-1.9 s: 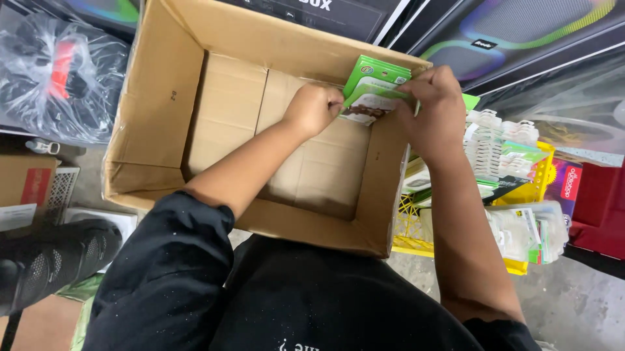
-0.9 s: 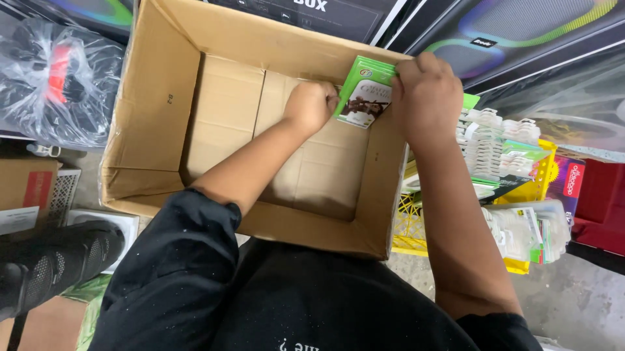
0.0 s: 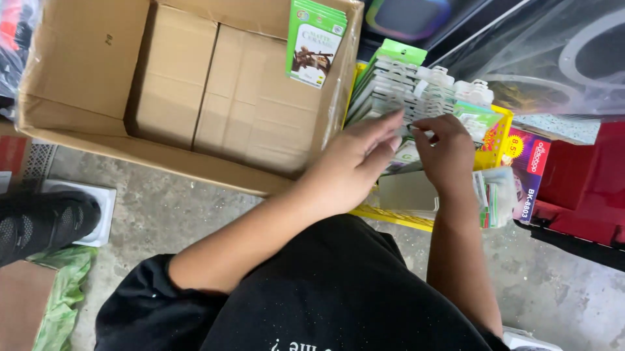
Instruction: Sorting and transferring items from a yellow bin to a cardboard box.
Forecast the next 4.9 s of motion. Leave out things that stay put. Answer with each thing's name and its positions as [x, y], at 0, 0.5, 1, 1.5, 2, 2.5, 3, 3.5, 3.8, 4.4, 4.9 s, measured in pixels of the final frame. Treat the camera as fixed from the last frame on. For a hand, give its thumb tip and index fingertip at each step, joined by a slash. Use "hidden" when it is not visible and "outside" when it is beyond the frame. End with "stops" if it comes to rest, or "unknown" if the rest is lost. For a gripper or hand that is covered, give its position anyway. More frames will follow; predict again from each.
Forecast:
white Full Glass screen protector pack: [372, 143] [372, 143] [376, 141] [374, 150] [402, 159] [422, 150] [414, 131] [437, 131] [445, 143] [432, 147] [401, 99]
left hand: [398, 145]/[405, 111] [371, 160]/[356, 128] [372, 170]/[356, 135] [374, 170]/[350, 139] [389, 169]/[373, 136] [394, 155]/[402, 143] [392, 147]/[397, 130] [423, 171]/[430, 141] [396, 147]/[393, 129] [395, 146]/[395, 127] [374, 164]/[382, 114]
right hand: [416, 132]/[418, 124] [403, 144]/[408, 137] [402, 151]/[405, 138] [396, 156]/[398, 148] [437, 141]/[437, 132] [483, 129]/[480, 115] [448, 140]/[459, 117] [448, 149]/[427, 117] [500, 150]/[443, 112] [487, 147]/[417, 114] [384, 134]/[413, 80]

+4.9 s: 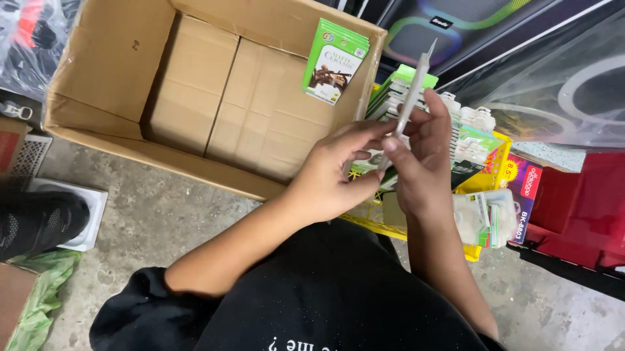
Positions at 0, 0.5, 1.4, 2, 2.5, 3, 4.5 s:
white Full Glass screen protector pack: [407, 112] [352, 94] [331, 74] [337, 84] [309, 75] [295, 55] [293, 51]
left hand: [381, 172]/[391, 125] [306, 124]/[311, 89] [294, 71]/[291, 67] [304, 83]/[303, 79] [274, 68]/[276, 66] [263, 54]/[260, 51] [249, 57]/[243, 52]
right hand: [391, 144]/[419, 95] [369, 91]/[378, 60] [342, 70]/[347, 59] [348, 74]/[356, 64] [329, 61]/[329, 53] [311, 35]/[309, 30] [338, 46]/[334, 40]

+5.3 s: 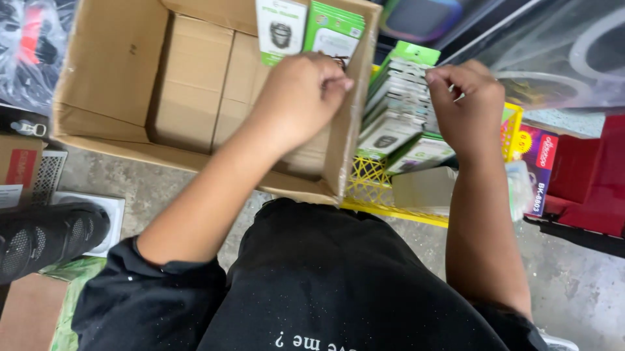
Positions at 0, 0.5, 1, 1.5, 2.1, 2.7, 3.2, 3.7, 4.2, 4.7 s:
white Full Glass screen protector pack: [390, 136] [390, 136] [398, 138] [410, 149] [454, 149] [443, 127] [450, 103] [412, 92] [366, 94] [321, 54]
left hand: [346, 87]/[342, 91] [410, 154]/[391, 124] [395, 154]/[370, 126] [404, 159]/[383, 129] [427, 148]/[435, 139] [416, 132]/[421, 121] [433, 151]/[438, 127] [414, 150]/[411, 126] [301, 105]/[306, 87] [304, 104]/[305, 87]
right hand: [435, 79]/[434, 78] [429, 130]/[431, 124] [418, 141]/[423, 131] [428, 144]/[432, 136] [507, 117]/[506, 109] [481, 121]/[480, 109] [469, 116]/[452, 86] [430, 121]/[416, 125] [408, 91]/[389, 74] [367, 64]/[379, 47]

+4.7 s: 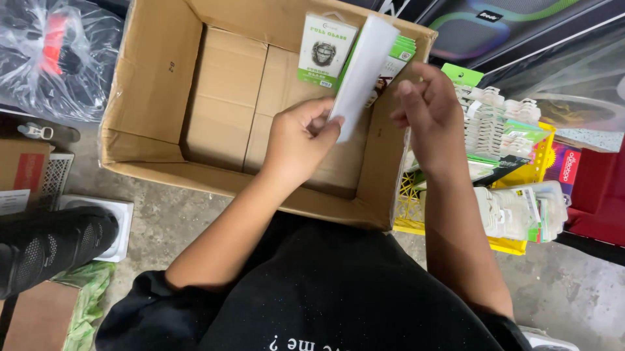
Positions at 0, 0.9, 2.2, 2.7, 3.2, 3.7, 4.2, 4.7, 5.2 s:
white Full Glass screen protector pack: [324, 53] [324, 53] [324, 53] [321, 53] [297, 49] [331, 84] [341, 80] [343, 80] [365, 71]
white Full Glass screen protector pack: [362, 75] [365, 74] [356, 72] [345, 84] [345, 84] [345, 84] hidden hidden hidden
left hand: [342, 123]/[343, 107] [345, 80]/[337, 76] [284, 60]/[277, 51] [304, 54]/[296, 50] [275, 50]/[272, 42] [313, 83]/[309, 74] [322, 81]/[318, 76] [322, 76]/[316, 72] [367, 82]/[370, 81]
right hand: [408, 85]/[417, 66] [383, 57]/[384, 44] [376, 60]/[378, 35] [353, 47]/[354, 37] [342, 47]/[343, 20] [374, 70]/[367, 66] [380, 64]/[376, 66] [382, 67]/[381, 59] [468, 127]/[472, 119]

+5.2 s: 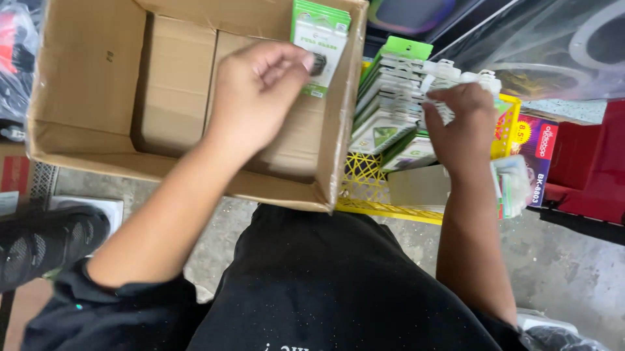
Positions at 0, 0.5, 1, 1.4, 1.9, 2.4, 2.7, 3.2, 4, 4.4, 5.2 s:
Tempered Glass screen protector pack: [383, 134] [383, 134] [383, 134] [386, 138] [394, 139] [418, 134] [428, 136] [426, 131] [419, 118] [419, 116] [436, 138]
left hand: [308, 65]/[311, 64] [408, 147]/[401, 124] [379, 135]/[360, 121] [378, 135]/[362, 123] [386, 141]/[371, 125] [409, 134]/[399, 111] [415, 144]/[420, 130] [404, 137]/[410, 125] [393, 130]/[399, 116] [400, 138]/[402, 117] [413, 148]/[404, 125]
right hand: [429, 110]/[432, 101] [412, 135]/[421, 127] [411, 139]/[420, 131] [409, 142]/[417, 131] [419, 133]/[426, 129] [463, 103]/[465, 100] [480, 91]/[481, 87] [515, 77]/[499, 72] [459, 138]/[456, 125] [420, 155]/[446, 115] [455, 161]/[430, 134]

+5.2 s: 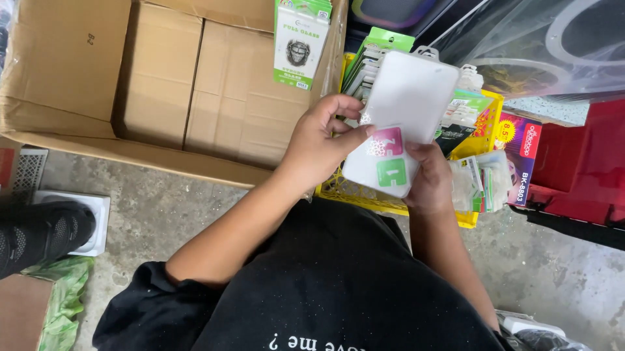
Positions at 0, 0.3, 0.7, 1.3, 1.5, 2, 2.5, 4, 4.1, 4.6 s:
Tempered Glass screen protector pack: [401, 125] [402, 126] [400, 124] [350, 67] [323, 70] [236, 50] [212, 30] [237, 56] [236, 56] [251, 48]
left hand: [371, 130]/[362, 108] [368, 133]/[369, 123] [367, 133]/[369, 125] [335, 122]/[333, 101] [319, 131]/[314, 107] [224, 64]/outside [214, 23]/[211, 18] [245, 44]/[240, 40] [242, 42]/[238, 38] [236, 10]/outside
right hand: [414, 145]/[392, 119] [416, 151]/[395, 124] [416, 149]/[394, 120] [360, 117]/[384, 70] [319, 116]/[350, 58] [276, 56]/[271, 41] [254, 24]/[258, 12] [267, 43]/[271, 40] [262, 43]/[264, 35] [384, 66]/[382, 67]

